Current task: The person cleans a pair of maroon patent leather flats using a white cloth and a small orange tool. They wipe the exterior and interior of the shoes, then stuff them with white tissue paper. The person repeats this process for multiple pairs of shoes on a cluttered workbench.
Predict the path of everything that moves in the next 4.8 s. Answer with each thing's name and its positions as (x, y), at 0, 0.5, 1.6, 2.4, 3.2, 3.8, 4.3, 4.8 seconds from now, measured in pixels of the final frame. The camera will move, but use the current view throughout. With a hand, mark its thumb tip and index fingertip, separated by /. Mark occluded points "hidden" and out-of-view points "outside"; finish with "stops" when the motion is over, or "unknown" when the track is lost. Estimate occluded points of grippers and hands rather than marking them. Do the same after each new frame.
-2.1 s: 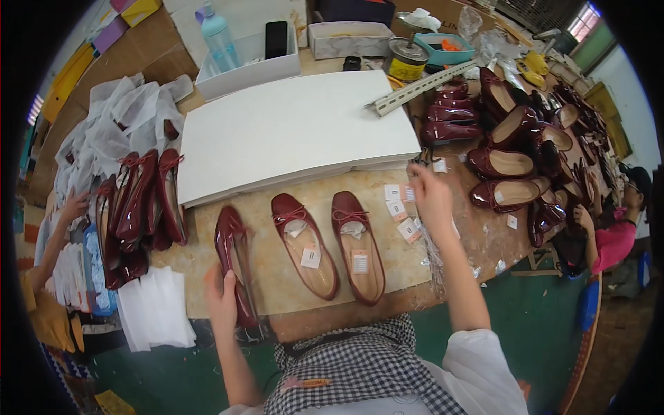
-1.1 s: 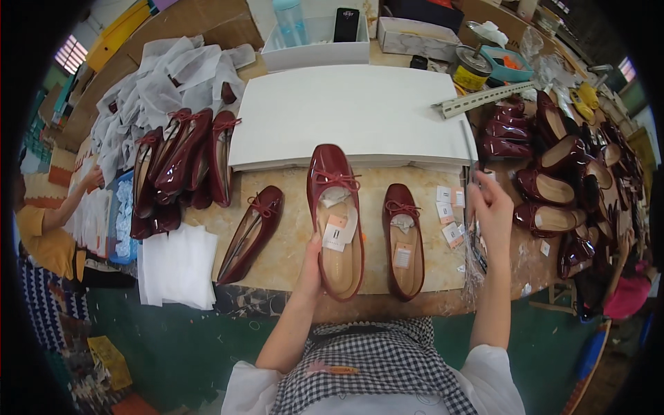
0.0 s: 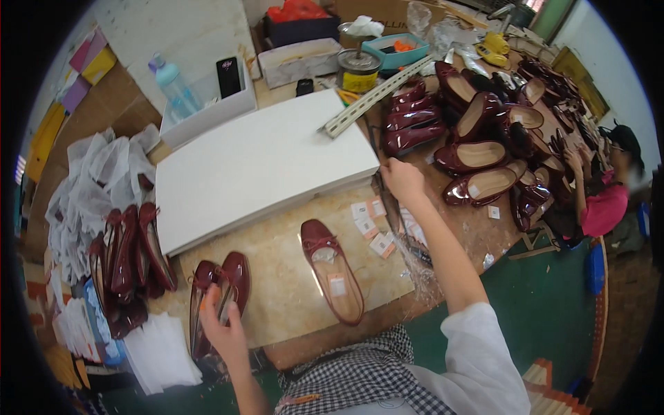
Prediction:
maroon patent flat: (332, 271) (332, 271) (271, 298) (281, 284) (253, 279) (266, 288) (245, 314) hidden
dark shoe support stick: (241, 294) (223, 314) (223, 314) (223, 314) (223, 314) (223, 314) hidden hidden
dark shoe support stick: (375, 145) (400, 127) (379, 206) hidden (285, 280) (277, 278) hidden hidden
left hand: (236, 305)/(218, 287) (315, 286)/(298, 267) (258, 301)/(288, 293) (260, 293)/(300, 285) (247, 289)/(264, 269) (273, 303)/(280, 281) (223, 317)/(215, 304) (96, 256)/(93, 254)
right hand: (384, 170)/(388, 167) (416, 164)/(415, 161) (374, 179)/(376, 186) (437, 232)/(435, 236) (318, 309)/(307, 291) (294, 304)/(287, 286) (359, 270)/(348, 257) (423, 170)/(420, 158)

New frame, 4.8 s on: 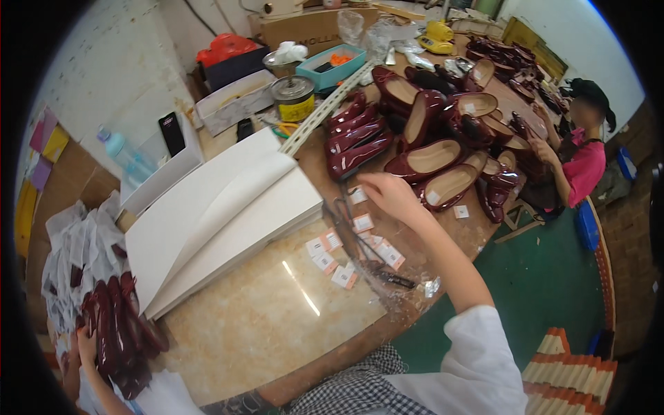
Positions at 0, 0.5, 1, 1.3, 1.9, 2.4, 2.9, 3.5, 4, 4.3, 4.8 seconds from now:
maroon patent flat: (451, 184) (439, 195) (236, 363) (235, 351) (249, 364) stops
maroon patent flat: (426, 161) (422, 163) (265, 321) (265, 321) (265, 321) (265, 321) (265, 321) (265, 321) (265, 321) (265, 321) (267, 313)
maroon patent flat: hidden hidden (436, 159) (407, 191) (309, 292) (272, 299) (295, 301) (297, 299) (290, 302) (285, 305) (285, 305)
white tissue paper sheet: (213, 213) (213, 213) (213, 213) (213, 213) (206, 212) (315, 333) (320, 303) (294, 286) (289, 288) (285, 289) (278, 292)
white tissue paper sheet: hidden hidden hidden hidden hidden (206, 226) (206, 226) (206, 226) (267, 288) (263, 346) (257, 312)
left hand: (96, 321)/(93, 319) (186, 317)/(179, 299) (239, 365)/(224, 350) (235, 363)/(223, 344) (196, 219)/(181, 203) (292, 355)/(287, 346) (345, 339)/(337, 334) (320, 313)/(302, 312) (307, 326)/(301, 318) (260, 340)/(242, 324) (321, 348)/(310, 349)
right hand: (378, 189)/(372, 177) (440, 186)/(435, 176) (428, 178)/(427, 177) (420, 218)/(412, 202) (290, 300)/(294, 289) (304, 321)/(286, 313) (317, 304)/(305, 288) (297, 283)/(287, 260) (321, 286)/(315, 269) (284, 336)/(268, 313) (263, 312)/(256, 307)

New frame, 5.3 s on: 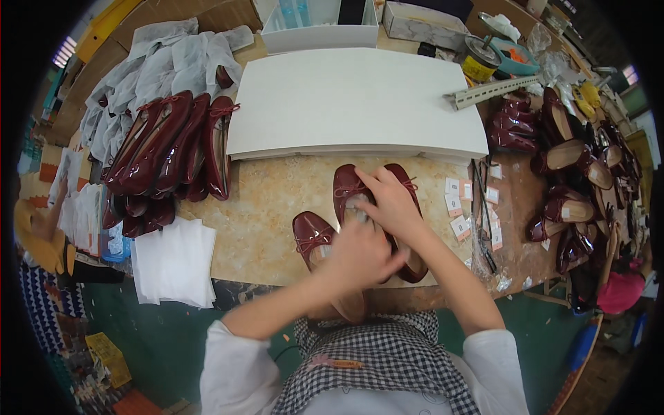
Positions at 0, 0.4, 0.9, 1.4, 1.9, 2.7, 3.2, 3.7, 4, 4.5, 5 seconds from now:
maroon patent flat: (325, 261) (325, 261) (325, 261) (325, 260) (326, 261) (355, 221) (321, 202) (322, 205) (319, 213) (263, 229) (263, 229)
dark shoe support stick: hidden hidden hidden hidden hidden (482, 191) (356, 216) (342, 207) (333, 201) (257, 238) (257, 238)
white tissue paper sheet: (356, 204) (356, 204) (356, 204) (356, 204) (356, 204) (356, 204) (356, 204) (356, 204) (356, 204) (356, 204) (342, 191)
white tissue paper sheet: (356, 102) (344, 100) (334, 261) (342, 236) (321, 258) (362, 197) (320, 178) (319, 186) (313, 187) hidden hidden
left hand: (399, 241)/(375, 236) (375, 131)/(363, 118) (337, 249)/(321, 219) (366, 292)/(344, 268) (378, 313)/(355, 286) (325, 256)/(363, 240) (294, 238)/(312, 209) (293, 255)/(316, 216) (309, 267)/(323, 223) (319, 243)/(297, 219) (324, 229)/(348, 220)
right hand: (362, 206)/(361, 173) (429, 236)/(430, 210) (365, 288)/(360, 232) (355, 242)/(345, 230) (324, 252)/(325, 227) (488, 203)/(494, 206) (383, 259)/(375, 235) (368, 250)/(359, 228) (349, 237)/(348, 212) (476, 183)/(483, 187) (461, 226)/(457, 208)

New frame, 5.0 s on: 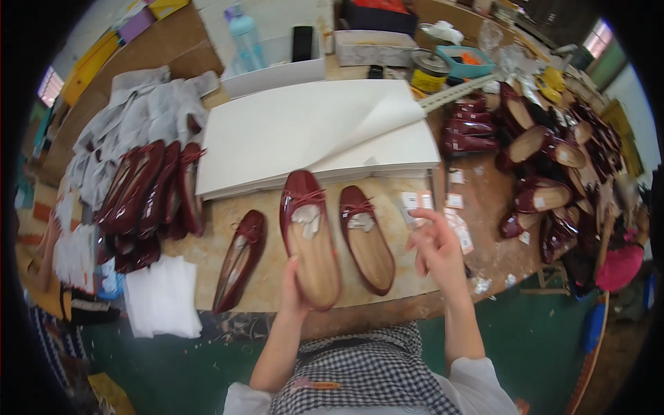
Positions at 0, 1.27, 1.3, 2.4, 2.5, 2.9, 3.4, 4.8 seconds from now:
maroon patent flat: (310, 240) (269, 259) stops
maroon patent flat: (366, 240) (366, 240) (366, 240) (301, 236) (299, 237) (308, 254) (350, 261) (354, 241)
dark shoe support stick: hidden (436, 189) (436, 189) (324, 238) (326, 243) (323, 238) hidden (348, 248)
white tissue paper sheet: (360, 222) (360, 222) (360, 222) (297, 216) (295, 218) (304, 226) hidden hidden
left hand: (290, 254)/(315, 244) (308, 261)/(295, 233) (325, 259)/(314, 231) (287, 254)/(292, 233) (287, 256)/(291, 233) (300, 275)/(304, 245) (295, 312)/(297, 262) (144, 304)/(154, 304)
right hand: (417, 236)/(412, 218) (438, 193)/(444, 190) (436, 191)/(442, 190) (346, 272)/(337, 251) (344, 274)/(335, 252) (331, 258)/(327, 236) (345, 271)/(335, 241) (157, 322)/(167, 318)

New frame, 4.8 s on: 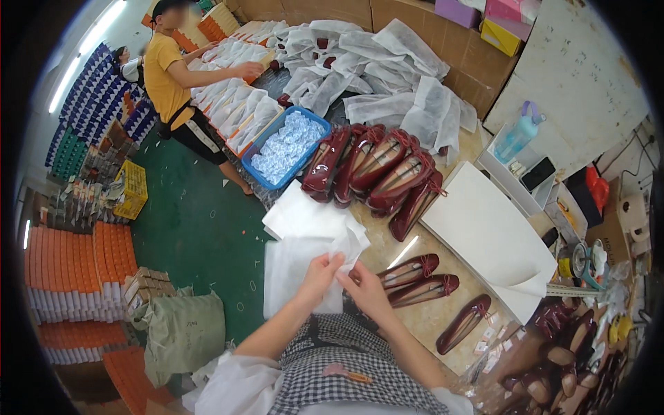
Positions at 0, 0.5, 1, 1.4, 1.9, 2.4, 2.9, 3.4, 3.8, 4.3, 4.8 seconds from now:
white fabric shoe bag: (309, 270) (247, 177) (259, 151) (352, 56) hidden hidden hidden hidden hidden hidden hidden
maroon patent flat: (403, 182) (391, 160) (297, 203) hidden hidden hidden hidden hidden hidden hidden hidden
white fabric shoe bag: hidden hidden hidden (308, 221) (317, 230) (295, 216) (284, 198) (277, 205) (262, 201) hidden hidden
maroon patent flat: hidden hidden (407, 186) (407, 186) (407, 186) (407, 186) (412, 188) (291, 228) (289, 218) hidden hidden
maroon patent flat: hidden hidden hidden (363, 163) (363, 163) (363, 163) (363, 163) (363, 163) (363, 163) (363, 163) (338, 182)
left hand: (329, 248)/(334, 252) (250, 187)/(259, 182) (285, 172)/(290, 162) (320, 240)/(325, 230) (350, 251)/(350, 248) (295, 214)/(299, 221) (291, 199)/(293, 196) (283, 190)/(286, 193) (269, 197)/(270, 195) (265, 175)/(268, 185) (274, 169)/(273, 170)
right hand: (343, 278)/(347, 277) (364, 177)/(388, 165) (305, 238)/(306, 210) (352, 181)/(353, 171) (379, 286)/(376, 278) (305, 231)/(308, 232) (400, 199)/(420, 198) (314, 269)/(311, 245) (304, 257)/(299, 232) (278, 196)/(283, 197) (342, 195)/(348, 183)

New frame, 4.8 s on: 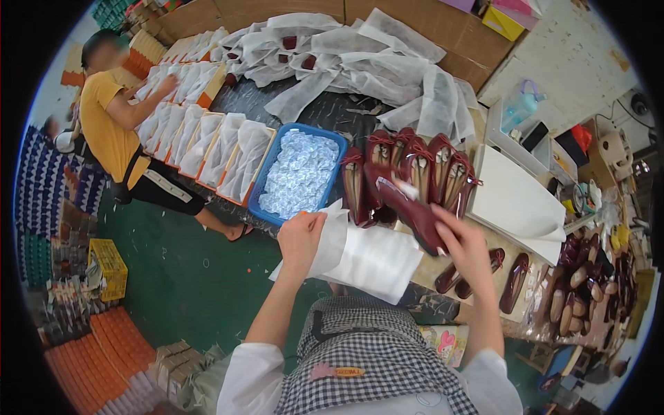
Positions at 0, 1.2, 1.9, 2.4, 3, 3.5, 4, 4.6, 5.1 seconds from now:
maroon patent flat: (451, 276) (451, 276) (451, 276) (451, 276) (451, 276) (451, 276) (451, 276) (398, 270) hidden
white fabric shoe bag: (320, 244) (318, 221) hidden hidden hidden hidden hidden hidden hidden
maroon patent flat: (412, 213) (390, 264) hidden hidden hidden hidden hidden hidden hidden
white fabric shoe bag: hidden hidden (359, 198) (321, 199) hidden hidden hidden hidden hidden
maroon patent flat: hidden (453, 187) (458, 183) (393, 245) hidden hidden hidden hidden hidden
white fabric shoe bag: hidden hidden hidden hidden (363, 254) (348, 260) (381, 261) (359, 229) hidden
left hand: (322, 216)/(317, 216) (351, 220)/(348, 217) (334, 203)/(336, 210) (371, 204)/(370, 198) (333, 235)/(332, 213) (374, 259)/(373, 252) (378, 238)/(378, 246) (398, 264)/(398, 253) (375, 262)/(374, 255)
right hand: (435, 230)/(432, 214) (423, 292)/(417, 266) (435, 206)/(445, 195) (420, 277)/(413, 246) (395, 214)/(385, 205) (380, 277)/(381, 269) (455, 280)/(467, 277) (405, 282)/(399, 264) (410, 247)/(404, 244)

